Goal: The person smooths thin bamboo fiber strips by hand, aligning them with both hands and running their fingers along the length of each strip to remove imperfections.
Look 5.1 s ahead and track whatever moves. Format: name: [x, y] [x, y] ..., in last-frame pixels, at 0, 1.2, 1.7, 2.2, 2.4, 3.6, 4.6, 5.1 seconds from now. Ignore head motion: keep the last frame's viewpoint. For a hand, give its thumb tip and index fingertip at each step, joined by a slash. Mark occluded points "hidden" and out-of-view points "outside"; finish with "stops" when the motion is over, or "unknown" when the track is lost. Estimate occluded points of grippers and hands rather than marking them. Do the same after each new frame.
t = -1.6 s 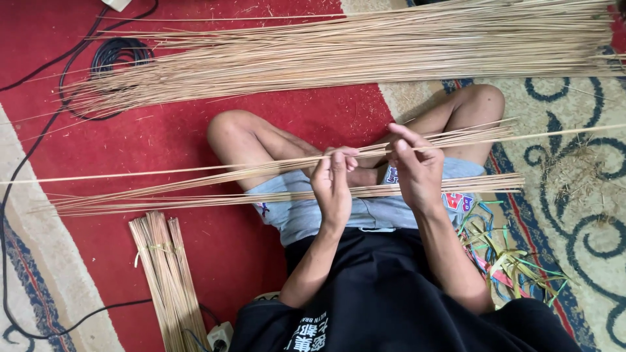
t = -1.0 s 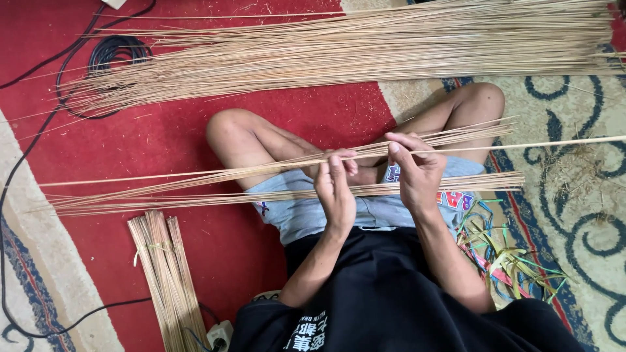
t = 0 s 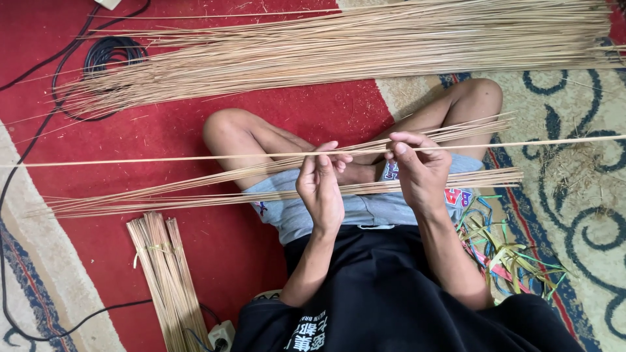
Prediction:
long thin bamboo strip: [368, 152] [361, 161] stops
left hand: [325, 154]/[340, 143] [347, 159]/[357, 158] [346, 160]/[357, 157] [337, 157]/[348, 155] [343, 157]/[352, 153] [334, 156]/[348, 157] [339, 159]/[350, 159] [340, 161]/[355, 160]
right hand: [397, 145]/[395, 134] [373, 157]/[367, 162] [368, 160]/[363, 159] [364, 167]/[355, 164] [368, 156]/[362, 152] [362, 164]/[354, 172] [362, 157]/[359, 168] [360, 163]/[353, 162]

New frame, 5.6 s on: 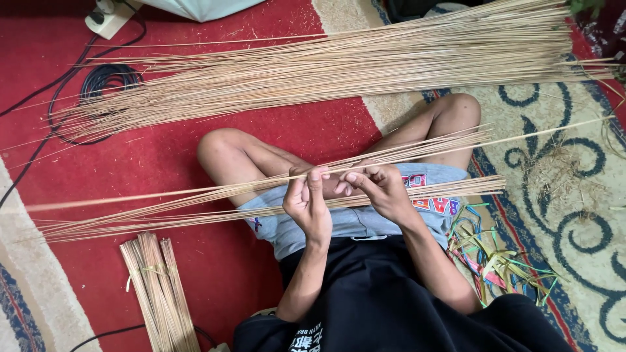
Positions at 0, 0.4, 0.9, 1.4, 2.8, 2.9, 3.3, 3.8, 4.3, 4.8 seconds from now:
long thin bamboo strip: [340, 171] [348, 167] [341, 169] [344, 169] [342, 173] [345, 172] [343, 175] [344, 174] [364, 182] [349, 176]
left hand: [316, 170]/[330, 169] [338, 168]/[341, 165] [316, 169]/[328, 168] [329, 169]/[337, 168] [316, 171]/[327, 174] [319, 171]/[329, 174] [313, 171]/[325, 179] [316, 171]/[326, 175] [357, 181]/[360, 181] [331, 179]/[339, 178]
right hand: [346, 177]/[339, 183] [360, 161]/[352, 164] [342, 175]/[346, 188] [360, 162]/[351, 165] [362, 177]/[356, 172] [373, 164]/[359, 175] [362, 177]/[354, 182] [374, 170]/[368, 166] [384, 164]/[378, 176] [356, 183]/[356, 175]

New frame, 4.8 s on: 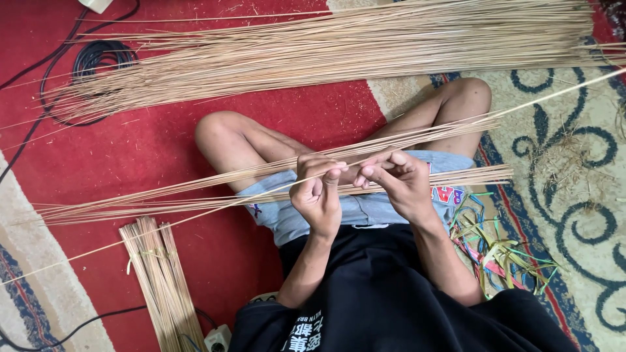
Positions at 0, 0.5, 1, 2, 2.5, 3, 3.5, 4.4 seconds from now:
long thin bamboo strip: [354, 164] [351, 162] [354, 160] [358, 162] [356, 160] [358, 155] stops
left hand: [336, 168]/[345, 166] [332, 166]/[341, 164] [340, 165]/[348, 162] [345, 161]/[352, 163] [335, 160]/[343, 161] [340, 160]/[347, 160] [348, 158]/[353, 159] [335, 149]/[341, 149]
right hand: [362, 171]/[362, 163] [358, 174]/[361, 141] [362, 158]/[357, 164] [365, 162]/[359, 167] [374, 158]/[367, 157] [371, 157]/[365, 151] [377, 152]/[369, 149] [385, 153]/[378, 147]

